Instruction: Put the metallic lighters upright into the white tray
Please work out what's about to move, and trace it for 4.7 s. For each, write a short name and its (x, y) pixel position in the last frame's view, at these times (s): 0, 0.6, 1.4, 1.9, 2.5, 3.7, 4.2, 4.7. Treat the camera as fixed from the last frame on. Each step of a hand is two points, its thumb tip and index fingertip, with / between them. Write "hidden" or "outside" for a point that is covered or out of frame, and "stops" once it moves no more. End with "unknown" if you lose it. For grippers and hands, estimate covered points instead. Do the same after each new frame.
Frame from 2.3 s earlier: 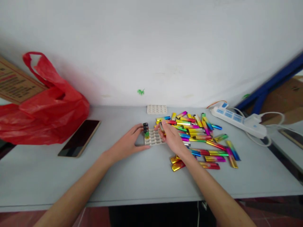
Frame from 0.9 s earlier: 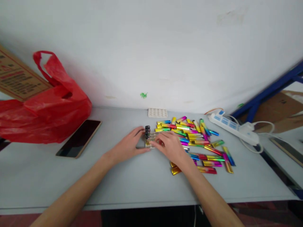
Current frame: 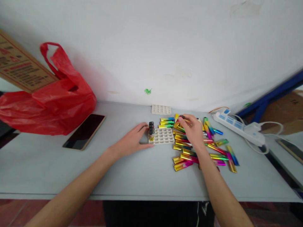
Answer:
red and gold lighter: (182, 120) (173, 129) (172, 131) (162, 133) (153, 138) (151, 139) (147, 135) (147, 137)
green and gold lighter: hidden hidden hidden hidden hidden (174, 122) (182, 114) (173, 123)
right hand: (179, 117)/(180, 117) (174, 114)/(172, 134) (171, 120)/(172, 137) (159, 132)/(162, 135) (152, 139)/(155, 140) (171, 123)/(169, 122) (177, 116)/(176, 114) (165, 119)/(169, 128)

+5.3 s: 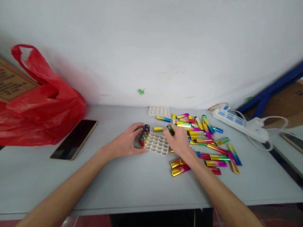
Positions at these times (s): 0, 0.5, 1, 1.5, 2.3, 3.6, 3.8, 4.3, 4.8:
green and gold lighter: (171, 131) (170, 131) (160, 133) (154, 131) stops
green and gold lighter: hidden hidden hidden hidden (183, 129) (173, 126) (171, 129) (170, 129) (168, 127)
right hand: (163, 127)/(168, 136) (163, 128)/(168, 136) (156, 129)/(163, 138) (151, 132)/(155, 133) (178, 130)/(178, 128) (165, 121)/(166, 130) (170, 118)/(173, 136) (169, 119)/(172, 138) (168, 120)/(162, 132)

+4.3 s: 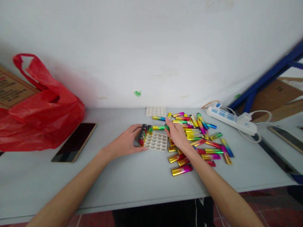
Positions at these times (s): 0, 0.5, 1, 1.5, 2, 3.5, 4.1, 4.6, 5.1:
green and gold lighter: (167, 127) (165, 126) (152, 130) (149, 133) (150, 134) (149, 133) (149, 134) (149, 132) (150, 130)
green and gold lighter: (159, 127) (159, 127) (159, 127) (159, 127) (158, 127) (166, 125) (159, 128) (149, 133) (149, 133)
right hand: (165, 117)/(169, 135) (164, 118)/(160, 131) (153, 130)/(154, 132) (147, 135)/(152, 137) (163, 128)/(161, 127) (156, 125)/(165, 135) (155, 129)/(156, 132) (148, 135)/(158, 143) (147, 137)/(156, 140)

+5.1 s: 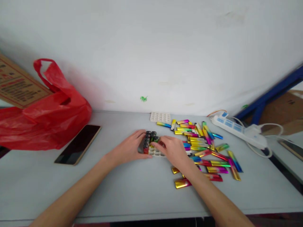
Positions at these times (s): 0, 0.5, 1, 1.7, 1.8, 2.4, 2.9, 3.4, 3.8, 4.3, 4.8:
magenta and gold lighter: hidden hidden (190, 134) (186, 125) (183, 126) (173, 128) (177, 131) (176, 133) (175, 133) (164, 142) (153, 147)
right hand: (151, 144)/(159, 148) (149, 147)/(157, 150) (184, 135)/(184, 133) (187, 122)/(186, 116) (186, 123)/(184, 121) (170, 132)/(169, 125) (169, 127)/(175, 139) (169, 130)/(174, 140) (169, 130)/(171, 137) (160, 139)/(163, 146) (151, 148)/(155, 149)

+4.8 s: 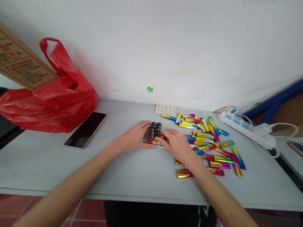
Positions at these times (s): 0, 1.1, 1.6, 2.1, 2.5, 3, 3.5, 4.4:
red and gold lighter: hidden (185, 123) (187, 123) (180, 122) (178, 130) (180, 128) (166, 135) (157, 139)
right hand: (155, 138)/(159, 139) (188, 125)/(181, 121) (179, 120)/(180, 120) (177, 117)/(175, 129) (176, 119)/(179, 135) (179, 119)/(181, 134) (162, 135)/(163, 135) (161, 134)/(167, 140)

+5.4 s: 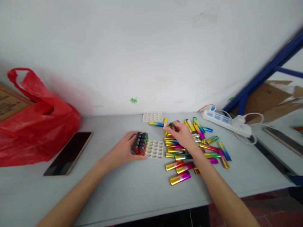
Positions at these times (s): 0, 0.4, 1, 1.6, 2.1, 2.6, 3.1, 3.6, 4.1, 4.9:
green and gold lighter: (172, 126) (167, 127) (169, 130) (162, 131) (153, 139) stops
magenta and gold lighter: (176, 122) (176, 122) (176, 122) (176, 122) (176, 122) (176, 122) (173, 126) (167, 125) (165, 125) (168, 132)
right hand: (164, 126)/(169, 132) (161, 125)/(163, 133) (161, 127)/(169, 136) (157, 131)/(160, 137) (149, 139)/(155, 144) (174, 125)/(167, 121) (172, 127)/(169, 125) (163, 128)/(165, 122) (161, 127)/(160, 129) (165, 125)/(167, 139)

